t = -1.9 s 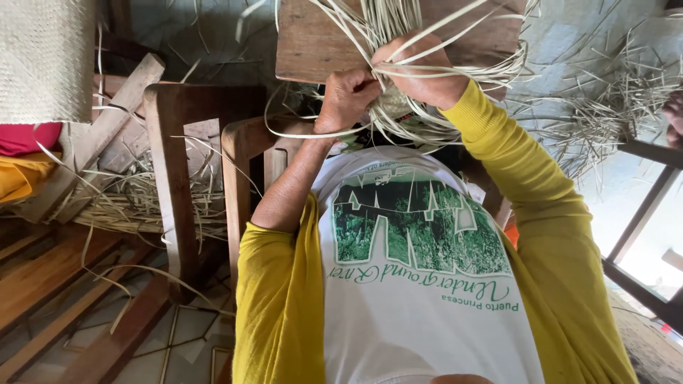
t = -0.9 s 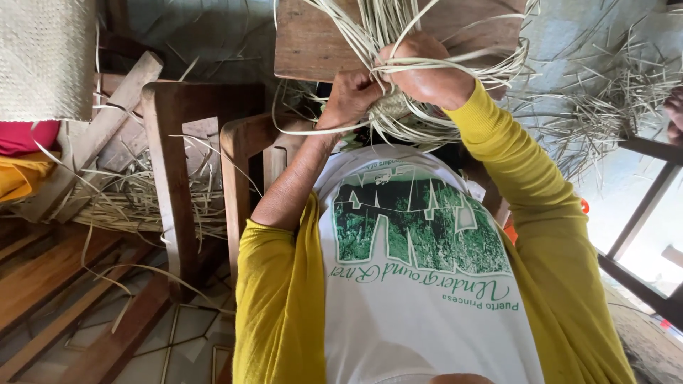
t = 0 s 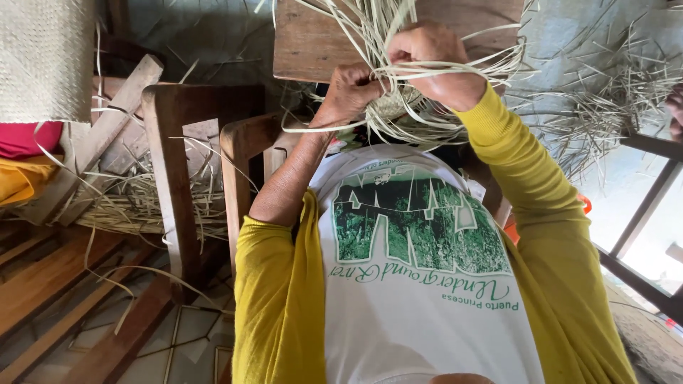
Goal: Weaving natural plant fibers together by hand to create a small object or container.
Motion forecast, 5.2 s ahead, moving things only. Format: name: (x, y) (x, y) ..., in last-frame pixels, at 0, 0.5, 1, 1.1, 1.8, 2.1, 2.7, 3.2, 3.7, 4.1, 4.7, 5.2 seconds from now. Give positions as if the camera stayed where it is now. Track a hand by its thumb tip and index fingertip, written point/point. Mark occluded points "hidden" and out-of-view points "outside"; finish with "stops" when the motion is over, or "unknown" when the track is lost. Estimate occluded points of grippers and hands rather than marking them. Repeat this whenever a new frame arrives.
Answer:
small woven piece with long loose fibers: (390, 99) (383, 103) (382, 100) (384, 100) (384, 99) (378, 100) (381, 98) (400, 83) (389, 90) (397, 84) (388, 93) (390, 91)
left hand: (390, 84)/(387, 89) (388, 83)/(379, 90) (384, 83)/(380, 89) (385, 82)/(381, 89) (381, 78)/(372, 91) (377, 76)/(367, 87) (378, 75)/(371, 83) (375, 72)/(372, 87) (378, 65)/(368, 81) (378, 65)/(375, 70) outside/(239, 10) (382, 74)/(364, 94)
right hand: (391, 55)/(395, 71) (392, 89)/(388, 83) (395, 63)/(393, 69) (394, 72)/(397, 71) (407, 75)/(402, 73) (374, 90)/(376, 70) (389, 97)/(387, 97) (348, 114)/(360, 86) (545, 50)/(524, 51) (399, 158)/(415, 115) (395, 121)/(407, 137) (394, 108)/(406, 120)

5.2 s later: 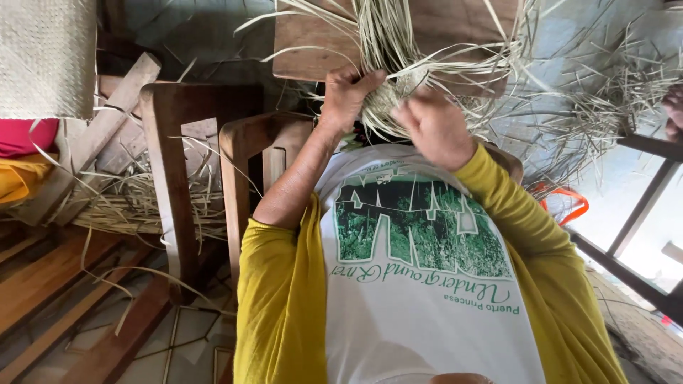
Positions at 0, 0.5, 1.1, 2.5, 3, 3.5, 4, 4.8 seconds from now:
small woven piece with long loose fibers: (392, 92) (391, 96) (399, 87) (404, 85) stops
long pale fiber strip: hidden hidden hidden hidden hidden hidden (381, 101) (408, 105)
left hand: (383, 74)/(365, 95) (383, 71)/(374, 89) (391, 73)/(366, 93) (339, 61)/(344, 71) (322, 76)/(331, 93) (385, 106)/(401, 97) (378, 89)/(382, 96) (413, 102)/(429, 83)
right hand: (395, 108)/(407, 120) (402, 73)/(417, 92) (386, 120)/(407, 88) unknown

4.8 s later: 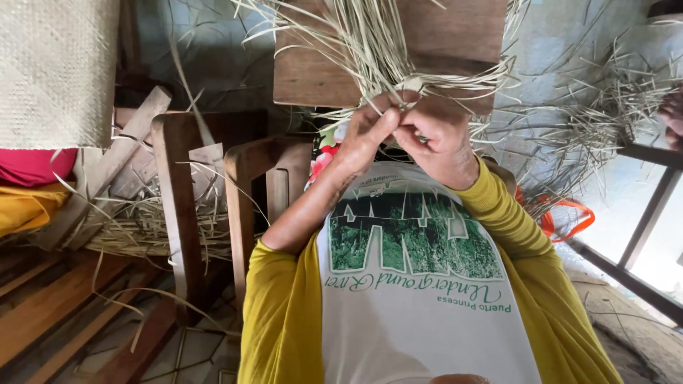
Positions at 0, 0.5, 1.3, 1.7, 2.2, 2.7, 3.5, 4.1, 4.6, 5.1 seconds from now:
long pale fiber strip: (397, 115) (396, 100) (399, 132) (407, 139) (594, 187) (415, 101) (427, 87) (431, 97) (399, 108) (405, 105)
left hand: (400, 112)/(416, 95) (336, 40)/(335, 74) (311, 25)/(298, 60) (303, 32)/(295, 57) (300, 36)/(316, 53) (412, 109)/(415, 94) (342, 77)/(346, 76) (351, 113)/(333, 112) (384, 103)/(386, 111) (409, 129)/(405, 134)
right hand: (396, 118)/(394, 122) (438, 156)/(438, 154) (507, 205)/(499, 202) (558, 239)/(552, 240) (634, 182)/(628, 191) (421, 101)/(425, 95) (505, 93)/(513, 99) (450, 105)/(455, 107) (444, 123)/(435, 120) (467, 86)/(465, 73)

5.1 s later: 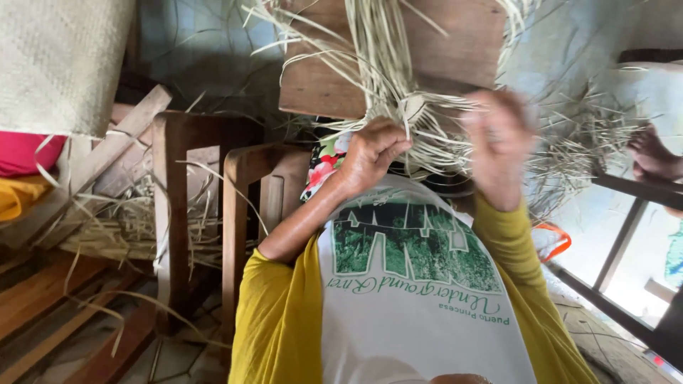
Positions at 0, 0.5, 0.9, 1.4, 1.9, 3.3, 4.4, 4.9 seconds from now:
long pale fiber strip: (410, 119) (430, 108) (425, 111) (449, 104) (376, 108) (360, 119) (369, 137) (369, 135)
left hand: (412, 142)/(408, 147) (409, 138)/(410, 147) (393, 155)/(387, 164) (379, 176)/(374, 184) (378, 113)/(374, 107) (365, 118)/(358, 121) (244, 51)/(238, 82) (231, 56)/(213, 65)
right hand: (469, 107)/(468, 94) (423, 110)/(429, 103) (452, 68)/(453, 71) (528, 28)/(523, 31) (384, 121)/(379, 120) (385, 137)/(380, 122) (485, 208)/(474, 202) (504, 204)/(494, 199)

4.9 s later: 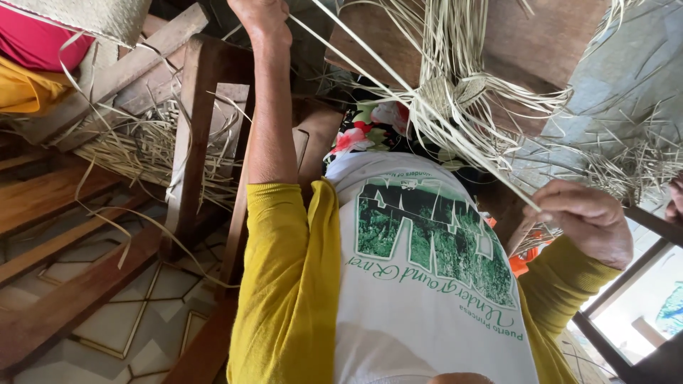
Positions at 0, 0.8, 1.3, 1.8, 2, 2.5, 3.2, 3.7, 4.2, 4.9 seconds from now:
small woven piece with long loose fibers: (451, 94) (451, 94) (451, 94) (451, 94) (444, 103) (440, 102) (458, 92) (437, 103) stops
long pale fiber strip: (418, 109) (453, 93) (476, 72) (483, 69) (488, 70) (486, 78) (482, 69) (431, 82) hidden hidden
left hand: outside (438, 101)/(447, 87) (402, 79)/(400, 92) (414, 76)/(411, 86) (433, 80)/(422, 87) (420, 85)/(418, 96) (416, 79)/(416, 81) (417, 85)/(415, 92) (421, 84)/(422, 87) (425, 86)/(429, 84)
right hand: (543, 216)/(536, 208) (453, 100)/(452, 99) (556, 54)/(544, 63) (482, 99)/(475, 99) (447, 109)/(445, 101) (425, 104)/(437, 122) (425, 97)/(431, 95) (441, 95)/(443, 74) (430, 97)/(427, 74) (417, 77)/(421, 76)

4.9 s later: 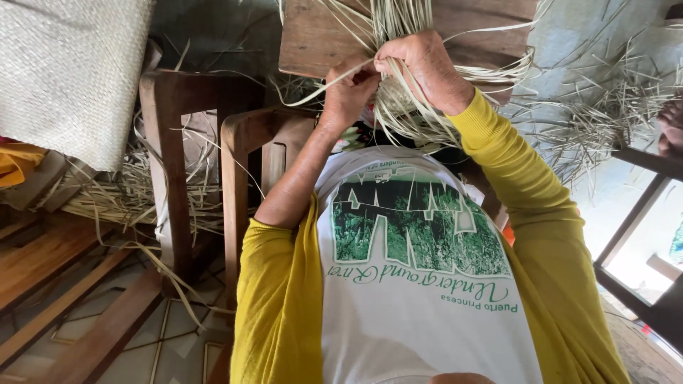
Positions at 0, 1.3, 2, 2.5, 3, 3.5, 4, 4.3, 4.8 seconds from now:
left hand: (382, 74)/(384, 72) (382, 78)/(374, 90) (387, 79)/(392, 85) (394, 88)/(389, 89) (386, 77)/(378, 90) (395, 78)/(370, 92) (394, 79)/(366, 93) (394, 77)/(391, 84) (379, 76)/(364, 90)
right hand: (371, 68)/(374, 66) (385, 79)/(385, 83) (388, 78)/(390, 78) (384, 65)/(388, 66) (400, 95)/(403, 93) (423, 69)/(426, 62) (437, 96)/(435, 94) (378, 126)/(394, 79) (507, 47)/(502, 43)

